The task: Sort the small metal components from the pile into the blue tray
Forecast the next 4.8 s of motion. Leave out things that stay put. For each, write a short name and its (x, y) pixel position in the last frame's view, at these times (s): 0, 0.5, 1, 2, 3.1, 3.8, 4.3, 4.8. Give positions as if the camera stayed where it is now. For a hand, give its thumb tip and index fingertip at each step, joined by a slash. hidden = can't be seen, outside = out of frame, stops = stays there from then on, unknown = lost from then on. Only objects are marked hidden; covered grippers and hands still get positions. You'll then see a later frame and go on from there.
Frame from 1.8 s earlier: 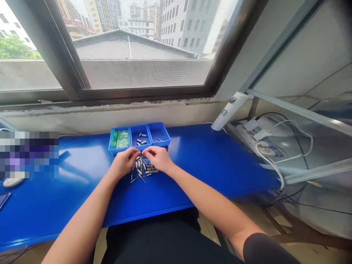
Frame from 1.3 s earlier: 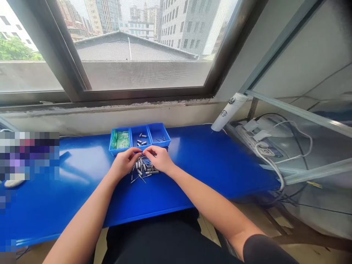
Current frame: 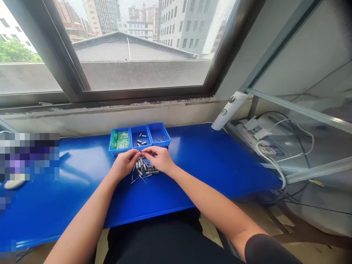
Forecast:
thin metal pin: (141, 153) (143, 153) (148, 149) (153, 143) (157, 138) stops
right hand: (143, 153)/(141, 152) (145, 150)/(145, 156) (147, 145)/(148, 154) (151, 147)/(153, 150) (153, 154)/(151, 152) (150, 153)/(147, 152) (149, 155)/(146, 152) (145, 156)/(143, 152)

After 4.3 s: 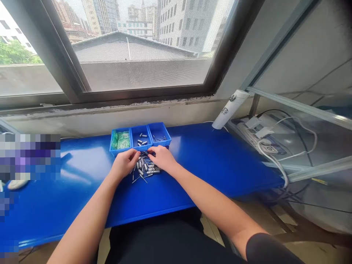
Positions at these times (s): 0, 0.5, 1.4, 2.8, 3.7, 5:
left hand: (140, 153)/(139, 156) (141, 156)/(142, 153) stops
right hand: (149, 155)/(147, 152) (145, 156)/(143, 152) (144, 153)/(143, 152) (143, 152)/(143, 151) (144, 150)/(145, 153) (142, 153)/(142, 151)

